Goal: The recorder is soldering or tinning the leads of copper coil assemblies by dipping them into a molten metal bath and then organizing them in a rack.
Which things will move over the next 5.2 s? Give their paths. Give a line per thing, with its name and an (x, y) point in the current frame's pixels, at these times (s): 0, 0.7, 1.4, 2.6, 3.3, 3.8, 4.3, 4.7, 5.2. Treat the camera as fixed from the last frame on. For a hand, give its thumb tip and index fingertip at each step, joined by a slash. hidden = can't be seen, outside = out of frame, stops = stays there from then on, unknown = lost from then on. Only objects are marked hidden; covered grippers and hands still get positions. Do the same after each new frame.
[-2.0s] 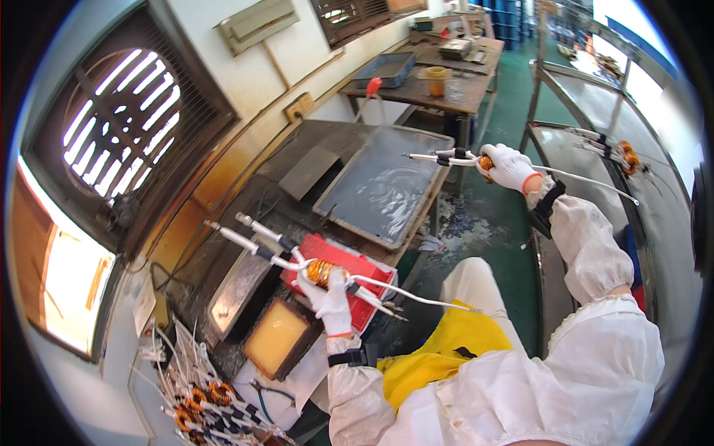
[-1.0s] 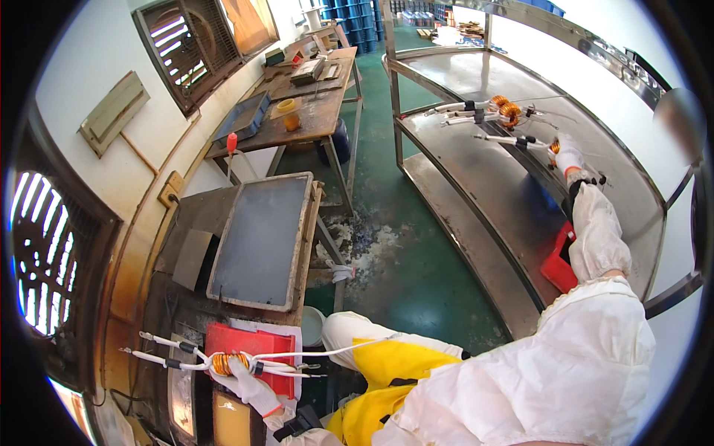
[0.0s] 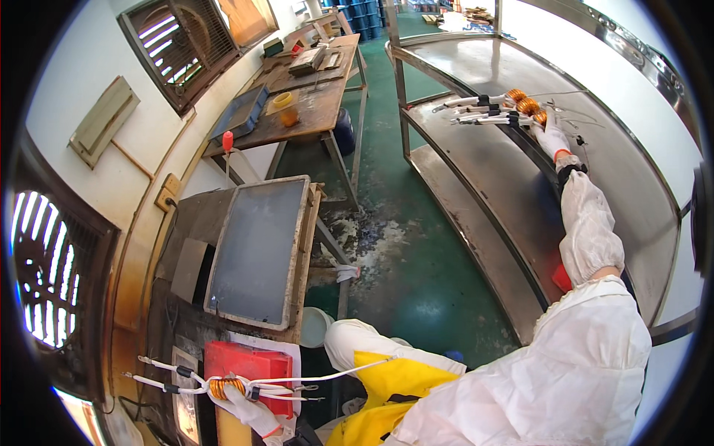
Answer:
copper coil with white leads: (226, 388) (233, 379) (236, 357) (217, 310) (221, 277) (327, 233) (326, 244) (369, 214) (554, 159)
left hand: (221, 387)/(210, 379) (240, 374)/(216, 373) (238, 376)/(215, 370) (226, 385)/(220, 376) (225, 384)/(223, 374) stops
right hand: (535, 124)/(550, 106) (409, 245)/(394, 231) (243, 366)/(237, 337) (224, 299)/(223, 307) (225, 271)/(231, 275) (335, 233)/(323, 215) (333, 243)/(322, 232) (378, 214)/(372, 199) (552, 163)/(557, 143)

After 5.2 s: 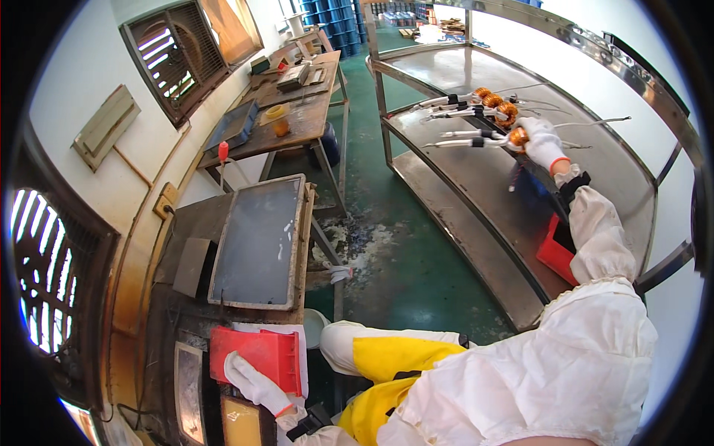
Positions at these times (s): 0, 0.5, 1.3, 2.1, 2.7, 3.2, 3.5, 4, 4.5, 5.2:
copper coil with white leads: (518, 139) (536, 138) (518, 121) hidden hidden hidden hidden hidden hidden hidden
copper coil with white leads: outside outside outside outside outside outside hidden outside (251, 382) (242, 372)
left hand: (235, 361)/(234, 354) (233, 365)/(232, 358) (231, 367)/(231, 359) (238, 395)/(237, 391) outside outside outside outside outside (256, 400)/(244, 389)
right hand: (516, 143)/(519, 126) (537, 138)/(535, 124) (506, 126)/(526, 110) (399, 194)/(390, 172) (321, 317)/(299, 312) (330, 307)/(310, 302) (314, 321)/(292, 319) (259, 426)/(242, 439) (269, 369)/(244, 372) (261, 366)/(239, 361)

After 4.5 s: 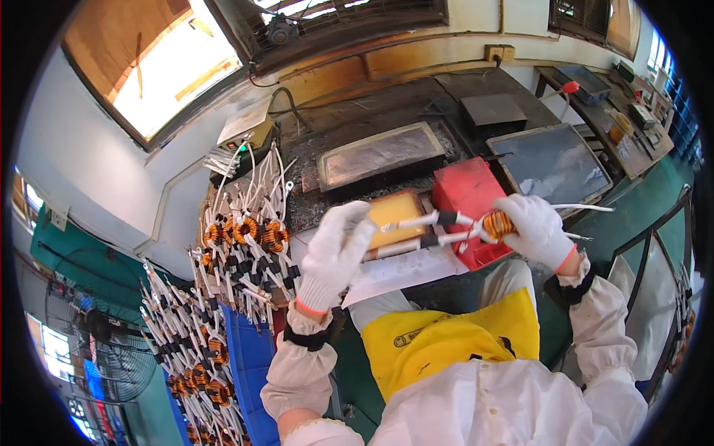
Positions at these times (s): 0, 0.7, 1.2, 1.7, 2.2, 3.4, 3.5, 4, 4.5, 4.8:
copper coil with white leads: (499, 224) (500, 211) (502, 213) (496, 212) (480, 203) (473, 203) (476, 209) (462, 167) (453, 161) (453, 161)
left hand: (380, 236)/(378, 214) (453, 231)/(462, 215) (454, 230)/(461, 217) (454, 230)/(457, 216) (456, 217)/(456, 196) (453, 213)/(455, 197) (455, 209)/(456, 192) (439, 280)/(446, 265) (420, 317)/(431, 311) (418, 310)/(428, 305)
right hand: (507, 236)/(499, 213) (504, 227)/(513, 205) (530, 306)/(524, 275) (506, 219)/(498, 197) (491, 210)/(478, 190) (486, 201)/(472, 187) (487, 206)/(470, 191) (468, 166)/(464, 155) (456, 157)/(455, 152) (453, 157)/(455, 151)

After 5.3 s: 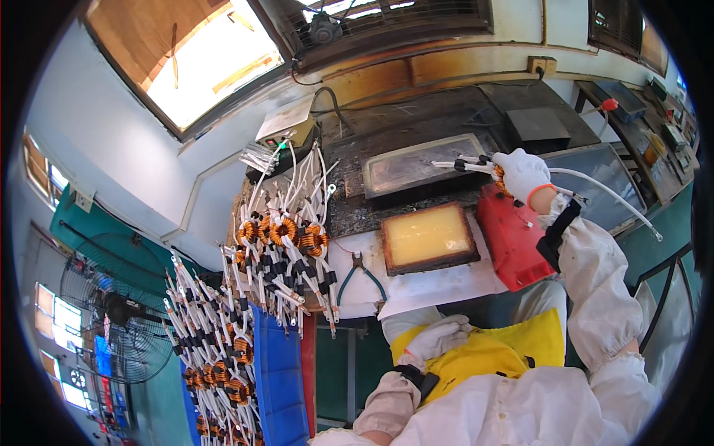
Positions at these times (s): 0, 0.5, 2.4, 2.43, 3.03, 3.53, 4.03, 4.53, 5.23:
copper coil with white leads: (501, 176) (504, 174) (503, 176) (503, 176) (506, 179) (530, 187) (547, 209) (536, 214) (533, 215)
left hand: (453, 324)/(464, 319) (455, 324)/(466, 318) (455, 324)/(466, 319) (455, 324)/(466, 319) (455, 324)/(465, 319) (463, 326)/(473, 322) (507, 299)/(516, 295) (508, 192)/(514, 171) (505, 196)/(513, 167)
right hand: (500, 173)/(502, 168) (502, 170)/(503, 164) (503, 173)/(504, 165) (504, 173)/(505, 165) (509, 174)/(509, 168) (538, 186)/(529, 166) (554, 210)/(547, 189) (542, 213)/(535, 194) (542, 214)/(536, 195)

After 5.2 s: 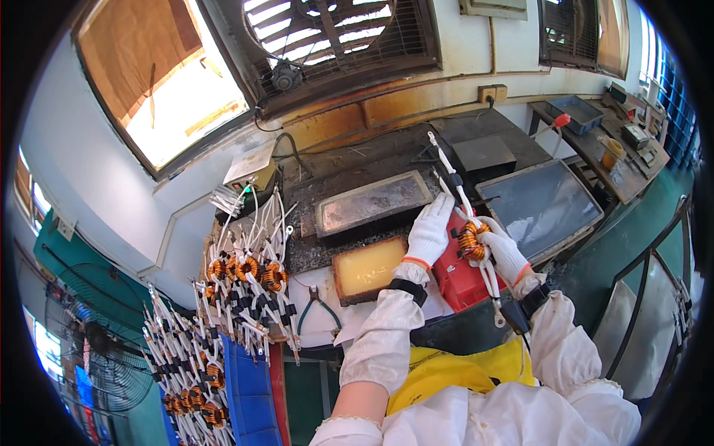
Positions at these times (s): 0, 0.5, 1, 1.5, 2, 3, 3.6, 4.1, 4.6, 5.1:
copper coil with white leads: (473, 240) (473, 240) (482, 235) (562, 202) (592, 257) (640, 284) hidden hidden hidden hidden
left hand: (444, 225)/(451, 197) (449, 215)/(464, 186) (450, 259)/(446, 232) (464, 276)/(470, 262) (462, 276)/(470, 261) (455, 275)/(465, 264) stops
right hand: (481, 238)/(475, 220) (480, 239)/(474, 222) (490, 232)/(482, 215) (570, 201)/(561, 183) (598, 257)/(596, 242) (643, 287)/(648, 278) unknown

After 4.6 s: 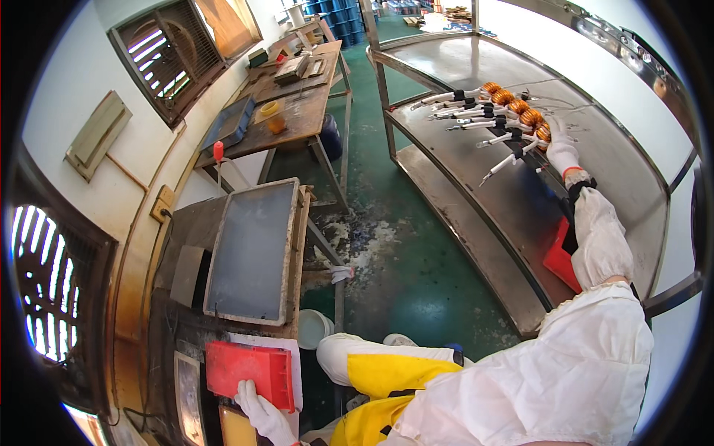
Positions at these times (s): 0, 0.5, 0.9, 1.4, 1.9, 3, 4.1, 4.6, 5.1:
left hand: (258, 398)/(250, 384) (258, 396)/(250, 382) (291, 411)/(275, 404) outside outside unknown
right hand: (551, 140)/(546, 114) (542, 144)/(552, 118) (436, 276)/(437, 277) (358, 384)/(354, 383) outside outside outside (371, 350)/(369, 346) (347, 385)/(347, 380)

